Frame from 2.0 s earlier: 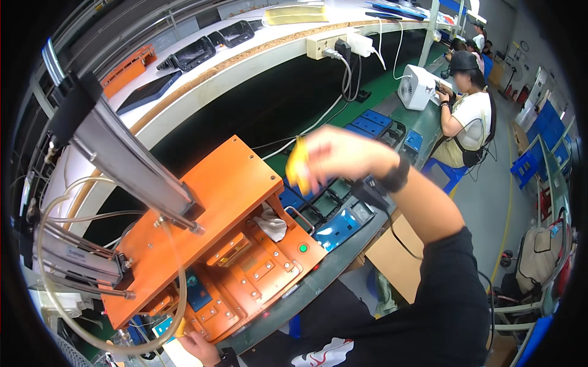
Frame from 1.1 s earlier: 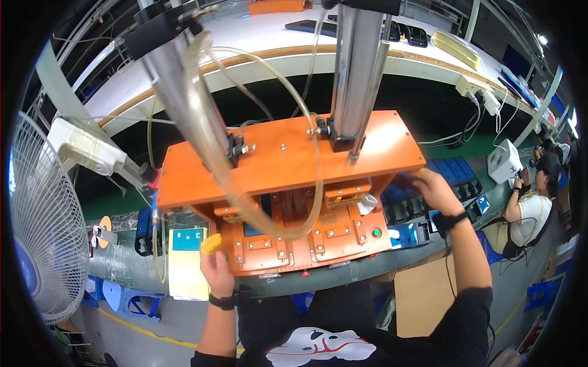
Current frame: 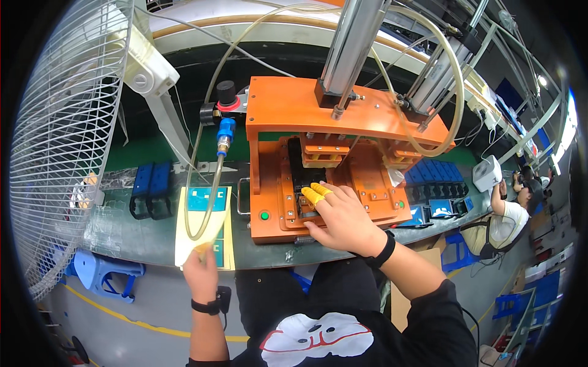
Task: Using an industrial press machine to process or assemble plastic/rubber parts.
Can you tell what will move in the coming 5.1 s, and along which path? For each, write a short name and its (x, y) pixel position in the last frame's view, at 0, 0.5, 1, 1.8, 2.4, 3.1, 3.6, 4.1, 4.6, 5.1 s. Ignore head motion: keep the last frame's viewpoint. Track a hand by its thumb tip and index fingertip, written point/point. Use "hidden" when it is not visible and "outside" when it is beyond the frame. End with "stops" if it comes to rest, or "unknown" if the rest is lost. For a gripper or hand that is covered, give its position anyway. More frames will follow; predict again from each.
black plastic frame with blue face: (308, 179) (310, 186) (310, 186) (310, 186) (310, 186) (309, 187) (388, 231) (407, 237) (387, 244) (300, 275)
yellow backing sheet: (200, 228) (209, 249) (244, 281) (378, 310) (380, 311) hidden hidden hidden hidden hidden
blue adhesive film: (207, 199) (206, 220) (230, 255) (270, 258) (297, 265) (304, 266) (292, 212) (288, 172) (306, 176) (306, 176)
left hand: (209, 250)/(207, 248) (217, 280)/(208, 277) (270, 308)/(257, 287) (233, 256)/(238, 246) (264, 261)/(263, 253) (283, 254)/(283, 246) (279, 180)/(280, 167) (269, 156)/(270, 140) (279, 178)/(276, 159) (263, 293)/(267, 274)
right hand: (311, 224)/(313, 202) (262, 266)/(261, 231) (254, 267)/(253, 269) (378, 318)/(374, 321) (390, 320)/(387, 318) (311, 224)/(317, 217) (434, 237)/(429, 231) (440, 261)/(436, 256) (416, 273)/(412, 269) (340, 305)/(334, 294)

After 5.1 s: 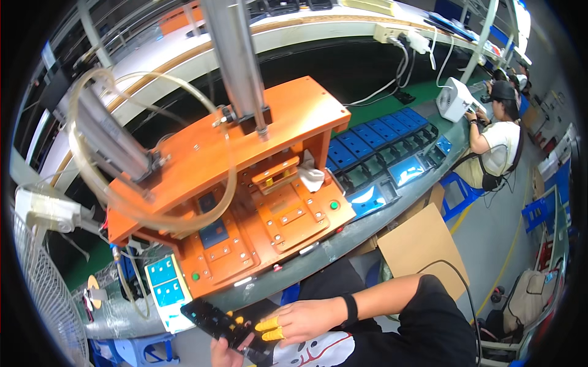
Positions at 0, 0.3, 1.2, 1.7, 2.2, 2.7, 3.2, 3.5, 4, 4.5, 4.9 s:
black plastic frame with blue face: (225, 328) (217, 334) (199, 345) (117, 302) (119, 293) (119, 282) stops
black plastic frame with blue face: hidden hidden hidden (383, 150) (419, 202) (376, 227) (244, 275) (216, 243) (210, 242) stops
left hand: (221, 341)/(230, 319) (214, 339)/(215, 319) (219, 359)/(198, 342) (130, 308)/(117, 312) (125, 301)/(114, 305) (134, 302)/(118, 298) (139, 320)/(136, 318) (194, 321)/(184, 315) (207, 319)/(193, 310) (211, 320)/(196, 312) (172, 312)/(166, 306)
right hand: (285, 342)/(274, 334) (345, 161)/(343, 160) (340, 134)/(337, 129) (403, 163)/(403, 160) (436, 223)/(433, 219) (402, 258)/(399, 251) (296, 315)/(286, 310) (246, 265)/(242, 263) (229, 280)/(211, 253) (214, 315)/(202, 294) (219, 333)/(210, 322)

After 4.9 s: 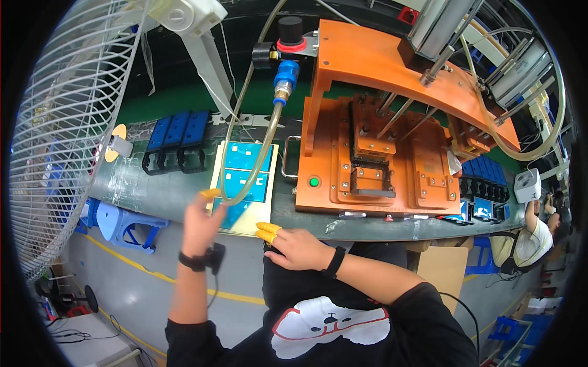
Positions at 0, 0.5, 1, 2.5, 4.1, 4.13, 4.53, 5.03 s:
black plastic frame with blue face: (369, 161) (369, 161) (377, 158) (556, 134) hidden hidden hidden hidden
black plastic frame with blue face: hidden hidden hidden hidden hidden hidden (478, 155) (487, 236)
blue adhesive film: (231, 212) (178, 232) (316, 258) (346, 150) (381, 155) stops
left hand: (220, 207)/(213, 196) (162, 238)/(158, 224) (290, 225)/(296, 207) (310, 140)/(308, 125) (310, 183)/(292, 158) (307, 183)/(288, 157) (270, 177)/(268, 159) (285, 162)/(284, 153)
right hand: (269, 256)/(266, 238) (336, 242)/(338, 227) (374, 198)/(378, 188) (560, 147)/(556, 141) (421, 122)/(418, 120) (425, 121)/(423, 120) (479, 172)/(479, 169) (484, 279)/(485, 266)

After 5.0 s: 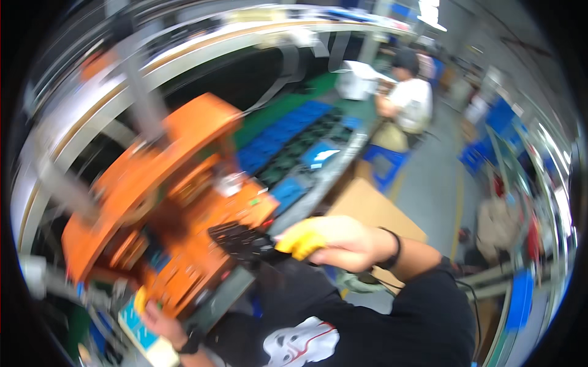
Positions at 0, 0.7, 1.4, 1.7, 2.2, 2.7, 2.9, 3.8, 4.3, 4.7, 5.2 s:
black plastic frame with blue face: (250, 244) (158, 267) (159, 263) (161, 269) (161, 269) (161, 269) (161, 269) (233, 258) (349, 211) (374, 237) (373, 240)
blue adhesive film: (142, 332) (142, 332) (142, 332) (142, 332) (150, 333) outside outside (171, 297) (153, 251) (142, 251) (157, 253)
left hand: (148, 301)/(145, 294) (170, 333)/(152, 328) (172, 331)/(159, 330) (173, 333)/(160, 330) (151, 333)/(148, 334) outside outside (148, 287)/(139, 276) (132, 245)/(125, 235) (126, 247)/(116, 237) (140, 275)/(132, 265)
right hand: (312, 259)/(295, 252) (196, 280)/(178, 276) (190, 294)/(170, 269) (190, 337)/(165, 318) (199, 358)/(180, 346) (205, 357)/(193, 349) (205, 321)/(190, 314) (279, 241)/(273, 236) (380, 224)/(374, 223) (389, 253)/(384, 252) (385, 249)/(385, 253)

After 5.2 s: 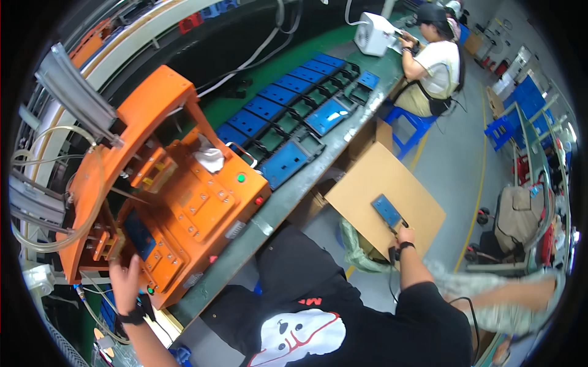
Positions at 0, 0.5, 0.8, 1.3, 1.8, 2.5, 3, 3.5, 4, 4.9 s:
black plastic frame with blue face: hidden hidden hidden hidden (241, 254) (142, 249) (148, 253) stops
yellow backing sheet: (147, 315) (147, 315) (147, 315) (147, 315) (147, 315) (147, 315) (140, 323) (186, 332) (205, 321) (371, 251)
blue adhesive film: (134, 297) (134, 297) (134, 297) (134, 297) (134, 297) (134, 297) (128, 305) (167, 322) (186, 315) hidden
left hand: (133, 260)/(126, 250) (150, 298)/(138, 284) (159, 290)/(137, 278) (167, 283)/(139, 272) (155, 308)/(145, 303) (180, 317)/(172, 317) (158, 334)/(156, 333) (207, 342)/(193, 339) (190, 331)/(186, 325) (197, 319)/(186, 305)
right hand: (401, 225)/(401, 229) (270, 115)/(268, 107) (238, 101)/(234, 97) (267, 102)/(261, 98) (295, 262)/(292, 235) (170, 268)/(157, 263) (180, 314)/(156, 304) (185, 319)/(189, 319) (215, 315)/(218, 310) (383, 259)/(378, 262)

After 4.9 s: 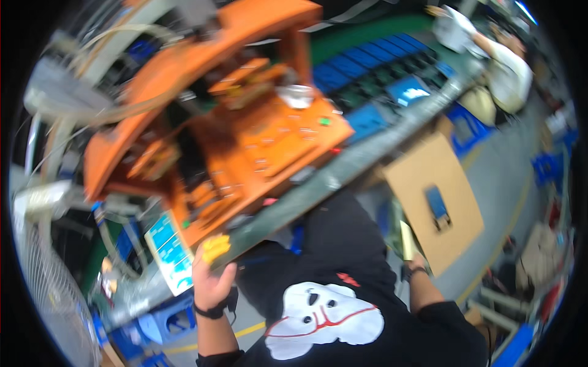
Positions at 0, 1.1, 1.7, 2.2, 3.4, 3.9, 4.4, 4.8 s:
black plastic frame with blue face: (198, 179) (198, 179) (198, 185) (274, 178) (458, 216) (446, 203) (448, 198) (442, 202)
blue adhesive film: hidden (246, 288) (250, 269) (209, 219) (178, 161) (181, 164) stops
left hand: (231, 266)/(223, 248) (222, 299)/(218, 279) (240, 283)/(227, 263) (181, 203)/(180, 187) (172, 161)/(167, 147) (169, 210)/(162, 195) (166, 212)/(160, 197) (168, 214)/(162, 201)
right hand: (415, 252)/(410, 253) (302, 221)/(296, 209) (222, 220)/(203, 202) (349, 152)/(335, 142) (458, 242)/(455, 239) (454, 226)/(450, 228) (444, 219)/(452, 214) (434, 224)/(437, 224)

